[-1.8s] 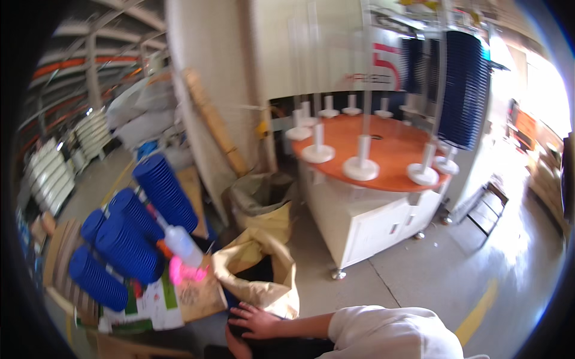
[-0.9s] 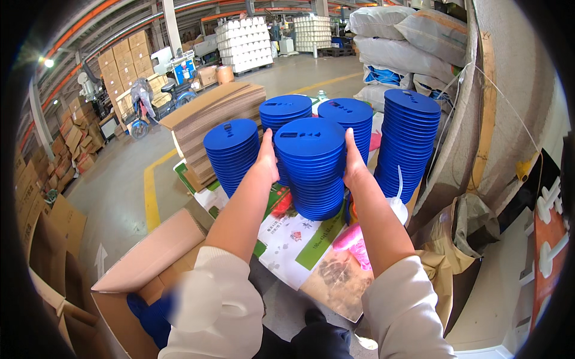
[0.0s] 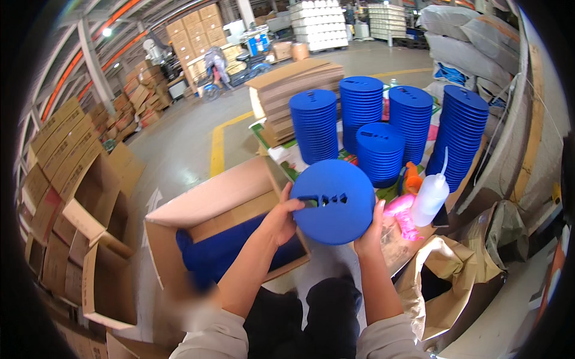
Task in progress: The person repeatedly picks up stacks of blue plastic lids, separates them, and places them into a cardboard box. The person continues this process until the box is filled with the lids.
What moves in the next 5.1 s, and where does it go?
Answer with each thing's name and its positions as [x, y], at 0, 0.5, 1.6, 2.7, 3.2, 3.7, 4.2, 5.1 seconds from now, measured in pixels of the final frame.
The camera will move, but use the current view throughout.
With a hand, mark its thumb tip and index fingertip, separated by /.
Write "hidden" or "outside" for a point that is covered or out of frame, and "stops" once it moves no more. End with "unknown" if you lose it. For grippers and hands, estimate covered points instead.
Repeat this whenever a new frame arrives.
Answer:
stack of blue plastic reels: [332, 202] [249, 293] [152, 227] [143, 238] [136, 233] [145, 239] [145, 238] [138, 239]
left hand: [300, 203]/[297, 183] [256, 287]/[259, 273] [185, 245]/[174, 252] [180, 247]/[181, 243] [175, 246]/[168, 241] [175, 244]/[163, 245] [174, 249]/[165, 236] [168, 252]/[157, 237]
right hand: [383, 199]/[364, 186] [312, 254]/[295, 243] [199, 237]/[207, 211] [191, 247]/[184, 219] [188, 253]/[183, 224] [194, 232]/[200, 205] [194, 232]/[205, 206] [190, 237]/[205, 207]

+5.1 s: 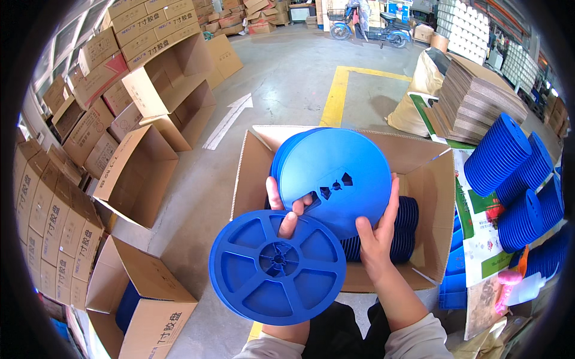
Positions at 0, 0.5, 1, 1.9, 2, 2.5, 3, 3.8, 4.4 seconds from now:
stack of blue plastic reels: [307, 220] [298, 217] [304, 221] [294, 227] [297, 230] [291, 235] [291, 236] [350, 226] [345, 230]
left hand: [290, 215]/[271, 176] [296, 217]/[285, 182] [300, 220]/[291, 208] [287, 226]/[285, 218] [287, 227]/[286, 218] [264, 216]/[275, 195] [283, 205]/[297, 172] [332, 234]/[330, 220] [320, 236]/[312, 212]
right hand: [361, 218]/[396, 179] [347, 296]/[357, 273] [362, 210]/[395, 173] [344, 269]/[388, 217] [344, 291]/[372, 246] [356, 243]/[401, 208] [407, 213]/[397, 173] [399, 210]/[379, 213] [388, 206]/[362, 203]

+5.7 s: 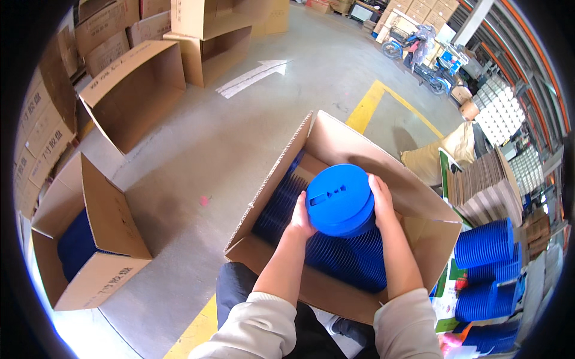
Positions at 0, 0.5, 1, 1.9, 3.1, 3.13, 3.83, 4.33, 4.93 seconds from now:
stack of blue plastic reels: [341, 200] [324, 183] [320, 180] [312, 176] [304, 168] stops
left hand: [302, 191]/[324, 192] [286, 185]/[313, 190] [279, 183]/[308, 188] [280, 188]/[304, 200] [310, 225]/[298, 216] [308, 223]/[296, 214] [392, 221]/[389, 210] [487, 269]/[472, 268] [492, 290]/[488, 282]
right hand: [373, 176]/[364, 176] [324, 144]/[325, 156] [314, 142]/[320, 148] [319, 140]/[326, 141] [325, 202]/[337, 192] [328, 205]/[340, 194] [464, 330]/[463, 326] [483, 311]/[470, 313] [479, 333]/[480, 319]

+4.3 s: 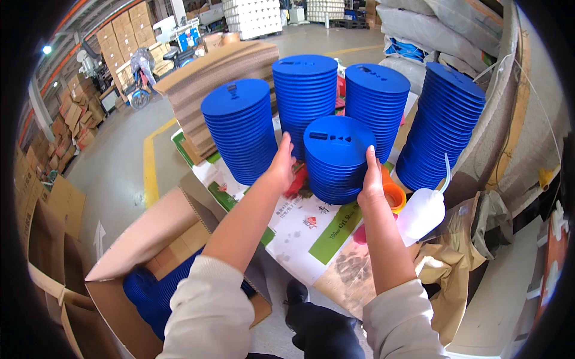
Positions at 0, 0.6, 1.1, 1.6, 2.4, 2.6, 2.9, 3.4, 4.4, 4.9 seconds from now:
stack of blue plastic reels: [338, 154] [333, 168] [180, 293] [123, 300] [113, 312] [118, 318] [118, 321] [108, 332] [116, 328] [110, 333]
left hand: [286, 133]/[292, 147] [278, 163]/[286, 150] [175, 299]/[171, 278] [139, 307]/[133, 300] [121, 320]/[120, 309] [121, 321]/[123, 308] [117, 321]/[122, 308] [119, 332]/[116, 318] unknown
right hand: [369, 145]/[372, 158] [388, 184]/[368, 165] [210, 276]/[186, 239] [133, 293]/[133, 262] [133, 357]/[104, 333] [117, 318]/[105, 284] unknown

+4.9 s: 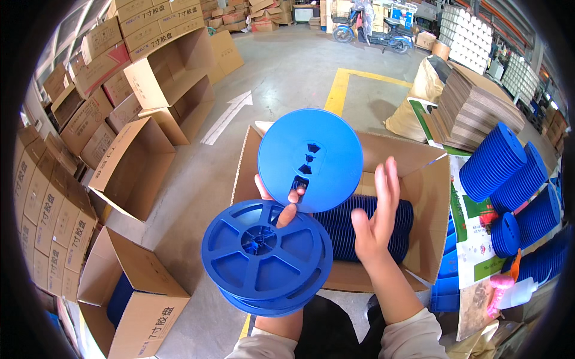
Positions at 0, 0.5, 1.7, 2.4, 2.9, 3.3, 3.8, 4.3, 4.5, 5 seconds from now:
stack of blue plastic reels: [291, 206] [301, 207] [314, 213] [315, 215] [319, 218] [338, 221] [359, 227] [362, 234] [356, 237] [343, 228]
single blue plastic reel: hidden hidden [331, 164] [331, 167] [336, 171] [359, 177] [408, 185] hidden [480, 350] hidden
left hand: [293, 204]/[260, 169] [306, 200]/[283, 170] [311, 199]/[292, 174] [312, 198]/[290, 176] [321, 203]/[301, 178] [339, 203]/[314, 173] [366, 215]/[358, 185] [367, 209]/[358, 180] [360, 213]/[351, 183] [343, 222]/[336, 186]
right hand: [352, 220]/[369, 176] [352, 196]/[379, 160] [383, 178]/[380, 166] [383, 178]/[386, 158] [400, 179]/[381, 162] [404, 185]/[394, 171] [451, 193]/[439, 187] unknown

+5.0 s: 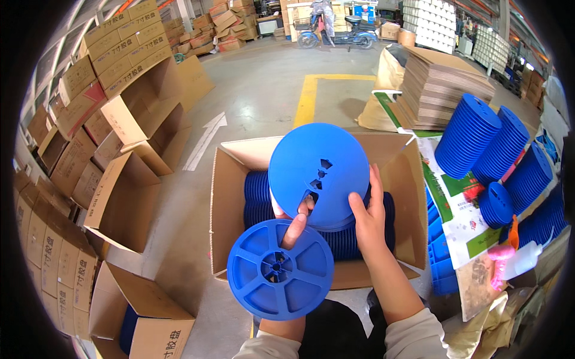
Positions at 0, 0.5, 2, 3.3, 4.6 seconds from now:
stack of blue plastic reels: [301, 220] [277, 222] [252, 229] [252, 239] [304, 213]
left hand: [299, 214]/[289, 183] [269, 212]/[246, 189] [242, 216]/[251, 210] [254, 218]/[258, 199] [272, 212]/[290, 207]
right hand: [352, 197]/[370, 169] [324, 242]/[345, 198] [319, 272]/[298, 238] [349, 201]/[345, 167] [321, 203]/[327, 182]

